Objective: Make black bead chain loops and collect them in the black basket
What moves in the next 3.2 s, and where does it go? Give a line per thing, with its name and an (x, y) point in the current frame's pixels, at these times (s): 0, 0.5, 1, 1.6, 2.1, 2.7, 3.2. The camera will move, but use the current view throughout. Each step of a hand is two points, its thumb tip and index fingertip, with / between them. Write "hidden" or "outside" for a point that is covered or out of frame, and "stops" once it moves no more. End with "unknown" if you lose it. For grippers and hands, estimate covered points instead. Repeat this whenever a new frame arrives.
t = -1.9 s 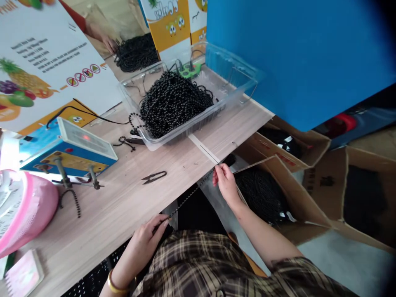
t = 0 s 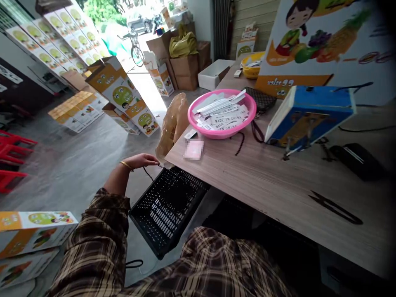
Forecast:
long black bead chain: (186, 180) (209, 183) (265, 211) (297, 158) (291, 154) (246, 173) (291, 176)
left hand: (159, 164)/(159, 165) (165, 156)/(166, 158) (248, 175)/(245, 175) (292, 157)/(291, 157) (284, 150)/(284, 150) (266, 154)/(257, 152) (303, 180)/(291, 177)

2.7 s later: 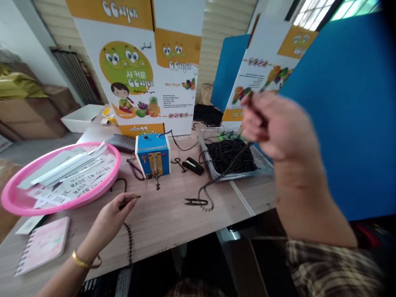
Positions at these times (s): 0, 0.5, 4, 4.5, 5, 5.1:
long black bead chain: (129, 231) (146, 220) (117, 289) (89, 277) (86, 289) (158, 249)
short black bead strand: (223, 172) (210, 160) hidden hidden hidden hidden
left hand: (137, 200)/(136, 198) (150, 221)/(152, 216) outside outside outside (130, 226)/(135, 219)
right hand: (251, 97)/(243, 112) (215, 156)/(211, 152) unknown

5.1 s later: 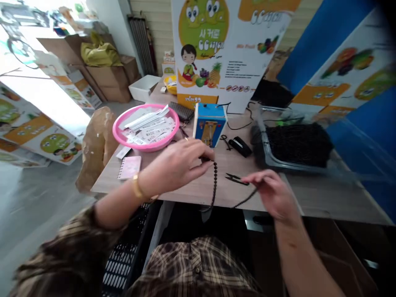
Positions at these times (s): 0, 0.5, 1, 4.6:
long black bead chain: (213, 194) (214, 172) (208, 153) (111, 209)
left hand: (205, 165)/(206, 163) (208, 161)/(209, 160) (204, 153)/(204, 153) outside
right hand: (261, 179)/(258, 184) (217, 156)/(211, 162) (210, 152)/(210, 157) unknown

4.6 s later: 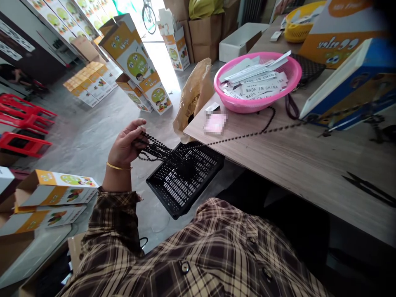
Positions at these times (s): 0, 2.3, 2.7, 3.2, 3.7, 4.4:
long black bead chain: (204, 145) (287, 191) outside outside outside outside
left hand: (142, 128)/(144, 125) (257, 177)/(260, 169) outside outside outside/(363, 247) outside/(360, 244)

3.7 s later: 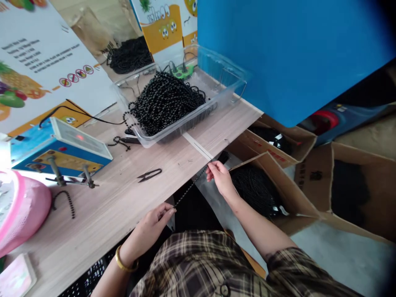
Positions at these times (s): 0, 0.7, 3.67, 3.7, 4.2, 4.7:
long black bead chain: (189, 188) (191, 186) (67, 279) (82, 268) (77, 197) (86, 186)
left hand: (174, 209)/(174, 215) (173, 208)/(174, 214) outside/(26, 294) (31, 287)/(45, 279) (74, 202)/(76, 201) (80, 190)/(83, 188)
right hand: (209, 163)/(210, 168) (210, 160)/(211, 167) (124, 195)/(133, 195) (124, 195)/(133, 195) (74, 200)/(94, 194) (85, 183)/(98, 183)

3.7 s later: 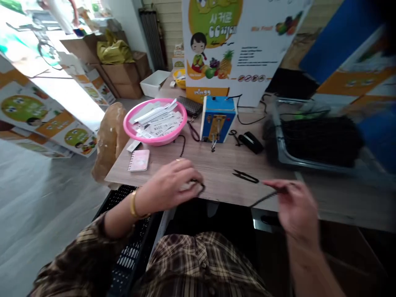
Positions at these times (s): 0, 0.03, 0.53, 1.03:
long black bead chain: (204, 194) (215, 197) (216, 150) (214, 146)
left hand: (195, 181)/(196, 182) (210, 183)/(212, 185) (212, 151)/(211, 151) (210, 145)/(211, 145)
right hand: (271, 181)/(268, 185) (271, 181)/(268, 185) (221, 152)/(221, 156) (218, 144)/(220, 150)

